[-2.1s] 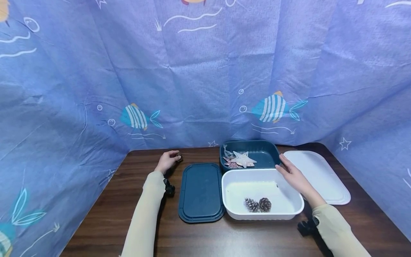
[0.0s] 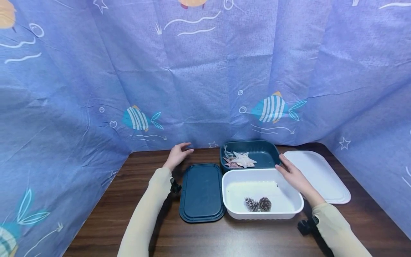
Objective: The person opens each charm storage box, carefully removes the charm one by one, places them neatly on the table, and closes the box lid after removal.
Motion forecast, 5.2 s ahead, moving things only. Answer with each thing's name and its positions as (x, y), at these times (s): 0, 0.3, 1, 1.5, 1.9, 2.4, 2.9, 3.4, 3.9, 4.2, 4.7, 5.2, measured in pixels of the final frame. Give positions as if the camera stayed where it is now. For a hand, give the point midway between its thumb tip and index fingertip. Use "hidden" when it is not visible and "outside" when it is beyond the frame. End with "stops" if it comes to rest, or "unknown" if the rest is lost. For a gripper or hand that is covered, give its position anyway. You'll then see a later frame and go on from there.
white-tipped pine cone charm: (252, 204) (252, 204) (252, 204) (252, 204) (252, 204) (252, 204) (253, 204) (253, 199) (251, 175) (246, 168) (226, 159) (193, 150)
left hand: (192, 147) (202, 145) (240, 159) (254, 182) (257, 194) (255, 207) (256, 208) (257, 202) (255, 179) (249, 171) (230, 161) (196, 151)

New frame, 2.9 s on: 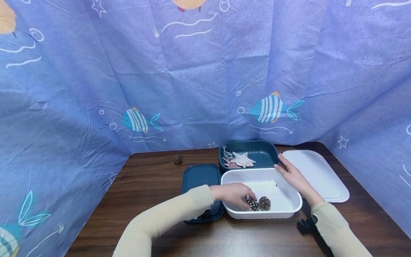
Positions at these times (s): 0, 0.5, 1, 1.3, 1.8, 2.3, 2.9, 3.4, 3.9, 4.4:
white-tipped pine cone charm: (252, 203) (252, 198) (250, 175) (244, 168) (224, 159) (192, 151) (167, 146) (167, 148) (169, 153) (172, 162)
left hand: (255, 208) (255, 202) (253, 178) (247, 170) (228, 161) (194, 151) (166, 146) (168, 148) (171, 153) (175, 162)

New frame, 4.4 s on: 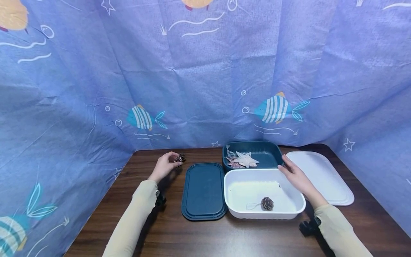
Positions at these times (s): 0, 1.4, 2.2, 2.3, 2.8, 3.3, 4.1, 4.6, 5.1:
white-tipped pine cone charm: (176, 160) (178, 168) (178, 167) (178, 168) (179, 168) stops
left hand: (179, 160) (179, 165) (180, 167) (180, 167) (180, 166) (179, 165) (176, 149) (186, 143) (203, 134)

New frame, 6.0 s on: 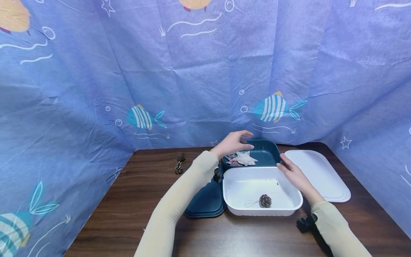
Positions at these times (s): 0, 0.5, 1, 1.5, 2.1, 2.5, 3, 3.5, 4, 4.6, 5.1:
round brown pine cone charm: (265, 201) (265, 201) (265, 201) (265, 201) (267, 200) (267, 200) (272, 189) (282, 163) (261, 153) (215, 140) (183, 140)
left hand: (255, 141) (275, 163) (278, 180) (273, 193) (269, 205) (269, 205) (275, 194) (286, 168) (265, 156) (218, 141) (185, 141)

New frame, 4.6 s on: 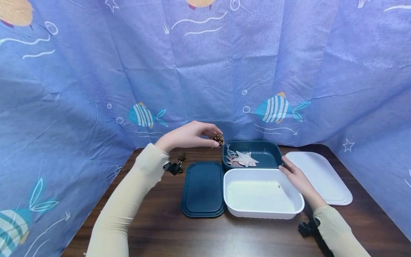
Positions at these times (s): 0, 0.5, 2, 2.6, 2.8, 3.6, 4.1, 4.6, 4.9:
round brown pine cone charm: (218, 140) (186, 139) (170, 162) (172, 170) (174, 174) (176, 182) (177, 184) stops
left hand: (221, 141) (188, 140) (171, 162) (173, 172) (174, 175) (177, 182) (179, 184) stops

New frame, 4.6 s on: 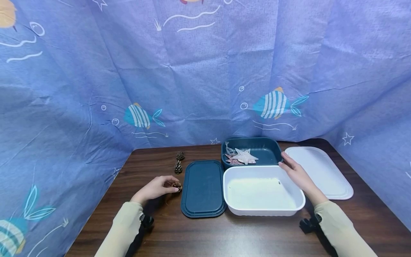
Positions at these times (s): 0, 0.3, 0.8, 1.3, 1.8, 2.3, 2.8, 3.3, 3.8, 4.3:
left hand: (178, 187) (177, 188) (176, 186) (175, 187) (174, 186) (174, 182) (180, 166) (197, 143) (216, 128) (231, 126)

